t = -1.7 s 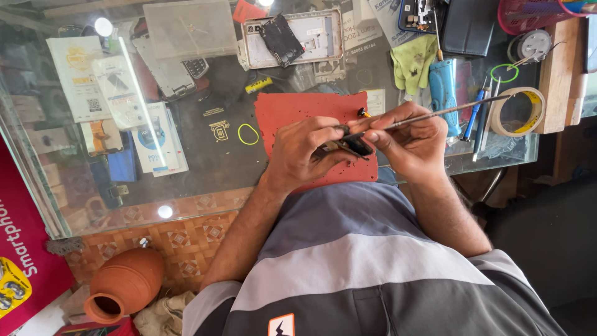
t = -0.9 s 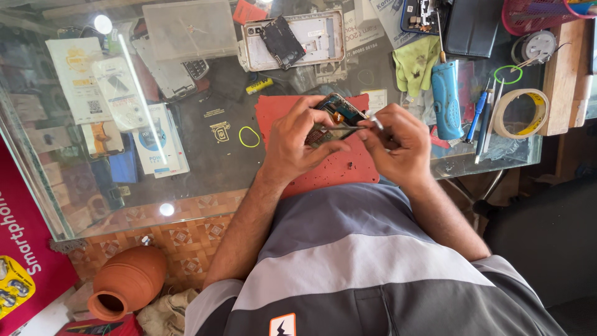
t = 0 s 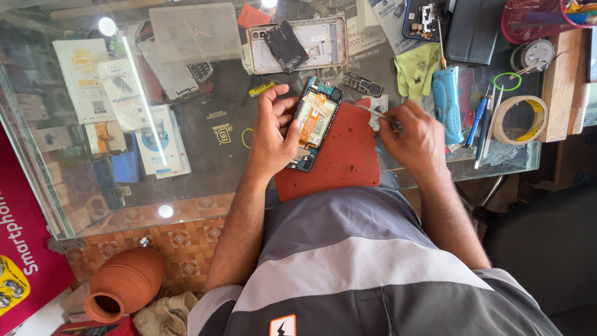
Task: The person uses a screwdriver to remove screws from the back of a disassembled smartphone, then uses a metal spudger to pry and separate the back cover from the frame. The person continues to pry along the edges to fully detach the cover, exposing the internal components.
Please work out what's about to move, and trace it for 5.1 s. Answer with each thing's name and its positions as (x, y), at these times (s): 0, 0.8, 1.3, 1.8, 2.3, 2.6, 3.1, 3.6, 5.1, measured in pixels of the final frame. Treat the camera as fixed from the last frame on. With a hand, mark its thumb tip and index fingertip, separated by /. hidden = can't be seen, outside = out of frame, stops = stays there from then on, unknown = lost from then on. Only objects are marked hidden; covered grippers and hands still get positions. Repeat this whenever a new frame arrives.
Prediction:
smartphone frame with battery and motherboard: (312, 123) (316, 119) (302, 131) (315, 139) (314, 139) (318, 139) (319, 138) (279, 127) (323, 112)
metal spudger: (381, 116) (381, 115) (355, 129) (320, 150) (344, 127) (328, 137) (326, 134) (385, 119) (428, 116)
small teal circuit board: (323, 88) (364, 115) (325, 161) hidden hidden hidden hidden (313, 149) hidden
left hand: (297, 121)/(284, 88) (233, 122)/(285, 80) (236, 118)/(302, 86) (268, 129)/(326, 93) (256, 120)/(325, 92) (269, 125)/(332, 93) (269, 121)/(330, 94) (219, 106)/(266, 81) (354, 129)/(311, 98)
right hand: (382, 119)/(389, 114) (358, 130)/(369, 114) (342, 146)/(356, 138) (325, 142)/(339, 120) (339, 134)/(351, 110) (337, 134)/(349, 108) (337, 135)/(340, 114) (390, 122)/(384, 112) (391, 121)/(428, 107)

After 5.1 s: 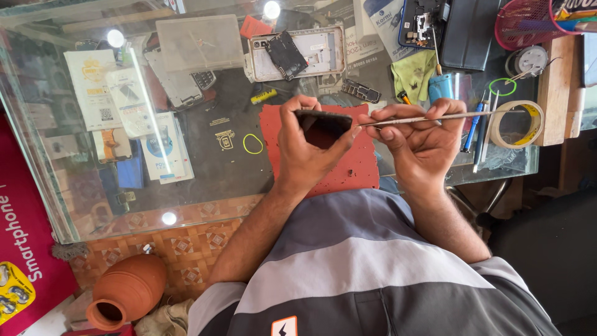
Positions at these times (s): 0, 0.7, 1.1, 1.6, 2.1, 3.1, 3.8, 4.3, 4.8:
smartphone frame with battery and motherboard: (325, 116) (323, 108) (323, 110) (330, 118) (318, 115) (310, 106) (314, 108) (302, 102) (288, 112)
metal spudger: (427, 119) (430, 139) (409, 162) (434, 108) (413, 114) (401, 160) (405, 109) (371, 105) (358, 124)
phone screen with green backing and orange cable: (323, 131) (322, 123) (322, 125) (328, 133) (313, 131) (305, 126) (307, 128) (303, 126) (281, 125)
left hand: (355, 132)/(312, 102) (351, 123)/(312, 103) (349, 120)/(312, 110) (358, 129)/(321, 113) (340, 128)/(302, 112) (333, 125)/(294, 102) (334, 123)/(300, 98) (321, 111)/(291, 103) (298, 106)/(265, 106)
right hand: (391, 124)/(427, 110) (381, 123)/(397, 119) (373, 125)/(383, 132) (381, 116)/(398, 112) (364, 123)/(378, 118) (355, 125)/(369, 129) (353, 113)/(366, 109) (338, 110)/(349, 106) (332, 133)/(339, 128)

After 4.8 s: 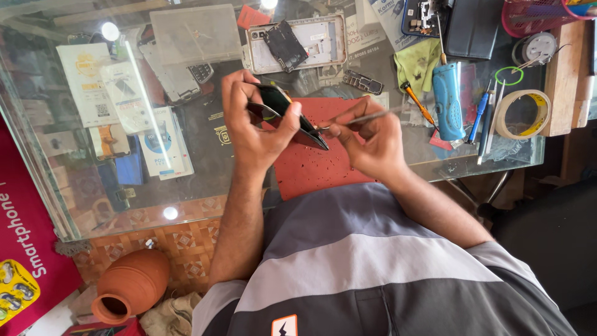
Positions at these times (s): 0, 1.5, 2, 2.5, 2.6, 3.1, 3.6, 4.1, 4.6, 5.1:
smartphone frame with battery and motherboard: (287, 108) (312, 119) (334, 120) (263, 123) (258, 124) (275, 131) (284, 129) (285, 130) (282, 129) (263, 134)
metal spudger: (359, 119) (385, 140) (371, 160) (356, 146) (356, 145) (328, 160) (333, 164) (335, 163) (352, 152) (367, 160)
phone screen with green backing and orange cable: (280, 121) (291, 131) (288, 128) (232, 122) (222, 124) (238, 118) (247, 112) (249, 112) (244, 117) hidden
small teal circuit board: hidden hidden hidden hidden (292, 156) (304, 175) (308, 172) (310, 173) (331, 170) (335, 156)
left hand: (297, 101)/(264, 102) (297, 124)/(293, 100) (300, 135)/(283, 105) (264, 127)/(229, 86) (240, 115)/(230, 84) (247, 113)/(281, 92) (260, 107)/(291, 97) (259, 107)/(294, 96) (252, 113)/(287, 90) (241, 130)/(230, 86)
right hand: (332, 129)/(339, 124) (371, 134)/(360, 129) (341, 135)/(354, 130) (346, 144)/(337, 136) (348, 139)/(339, 127) (320, 166)/(312, 155) (328, 171)/(316, 154) (329, 169)/(318, 154) (344, 152)/(339, 144) (346, 169)/(350, 155)

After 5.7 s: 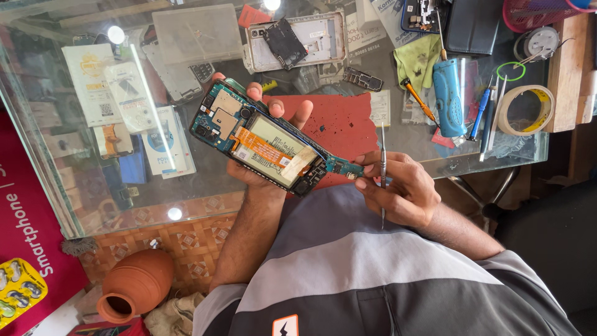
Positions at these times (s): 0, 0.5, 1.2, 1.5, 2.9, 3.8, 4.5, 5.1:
smartphone frame with battery and motherboard: (261, 137) (261, 138) (275, 133) (305, 128) (413, 109) (273, 133) (287, 130) (288, 129)
metal spudger: (383, 173) (381, 157) (354, 154) (360, 129) (414, 137) (367, 129) (383, 144) (375, 174)
phone screen with green backing and orange cable: hidden hidden hidden (264, 128) (227, 122) (231, 113) stops
small teal circuit board: (345, 168) (344, 160) hidden hidden (343, 114) (343, 114) hidden hidden
left hand: (235, 161)/(219, 83) (243, 162)/(219, 87) (243, 134)/(257, 91) (300, 131)/(250, 93) (177, 100)/(214, 86) (270, 131)/(266, 107) (299, 134)/(276, 103) (301, 133)/(282, 107)
right hand: (354, 173)/(371, 185) (356, 163)/(372, 166) (347, 158)/(332, 141) (325, 196)/(346, 104) (394, 154)/(377, 98) (348, 136)/(346, 107) (371, 142)/(376, 136) (356, 156)/(351, 154)

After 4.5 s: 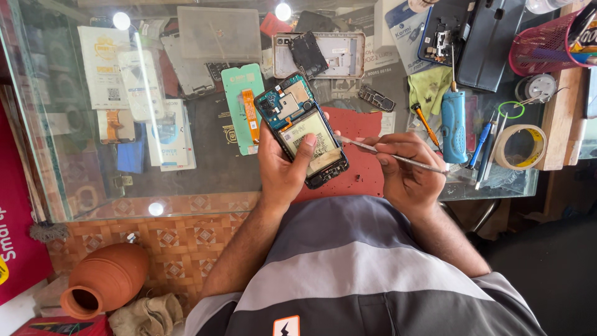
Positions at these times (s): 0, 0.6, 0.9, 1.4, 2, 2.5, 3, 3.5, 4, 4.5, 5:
smartphone frame with battery and motherboard: (301, 131) (302, 130) (303, 129) (306, 129) (314, 133) (323, 124) (314, 123) (310, 118) stops
metal spudger: (392, 155) (382, 182) (379, 183) (385, 162) (419, 140) (410, 165) (453, 190) (402, 193) (386, 198) (370, 204) (380, 193)
left hand: (313, 136)/(294, 103) (314, 136)/(298, 109) (313, 135)/(299, 108) (313, 135)/(302, 108) (316, 136)/(312, 109) (287, 116)/(335, 101) (283, 111)/(327, 91) (275, 121)/(324, 93) (273, 111)/(318, 86) (274, 114)/(311, 86) (275, 112)/(311, 83)
right hand: (381, 152)/(385, 147) (365, 164)/(362, 160) (364, 165)/(355, 159) (372, 157)/(365, 151) (387, 141)/(384, 140) (378, 149)/(383, 149) (422, 168)/(424, 161) (366, 175)/(379, 172) (358, 170)/(364, 171) (351, 176)/(361, 179) (356, 170)/(369, 173)

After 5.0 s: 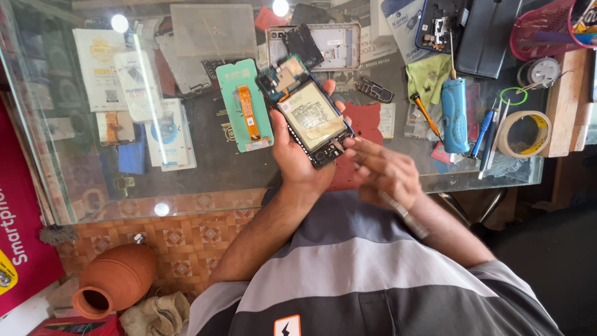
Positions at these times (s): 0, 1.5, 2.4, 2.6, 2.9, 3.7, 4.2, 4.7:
metal spudger: (379, 189) (401, 182) (359, 187) (369, 184) (379, 180) (415, 124) (407, 129) (405, 130)
left hand: (269, 109)/(305, 78) (323, 110)/(294, 97) (328, 101)/(295, 91) (329, 98)/(296, 89) (329, 100)/(300, 90) (339, 109)/(318, 98) (335, 118)/(317, 103) (334, 120)/(314, 102)
right hand: (353, 165)/(366, 168) (368, 156)/(382, 160) (350, 153)/(362, 169) (355, 147)/(365, 162) (362, 141)/(371, 153) (390, 117)/(396, 126) (387, 123)/(389, 132) (383, 125)/(386, 133)

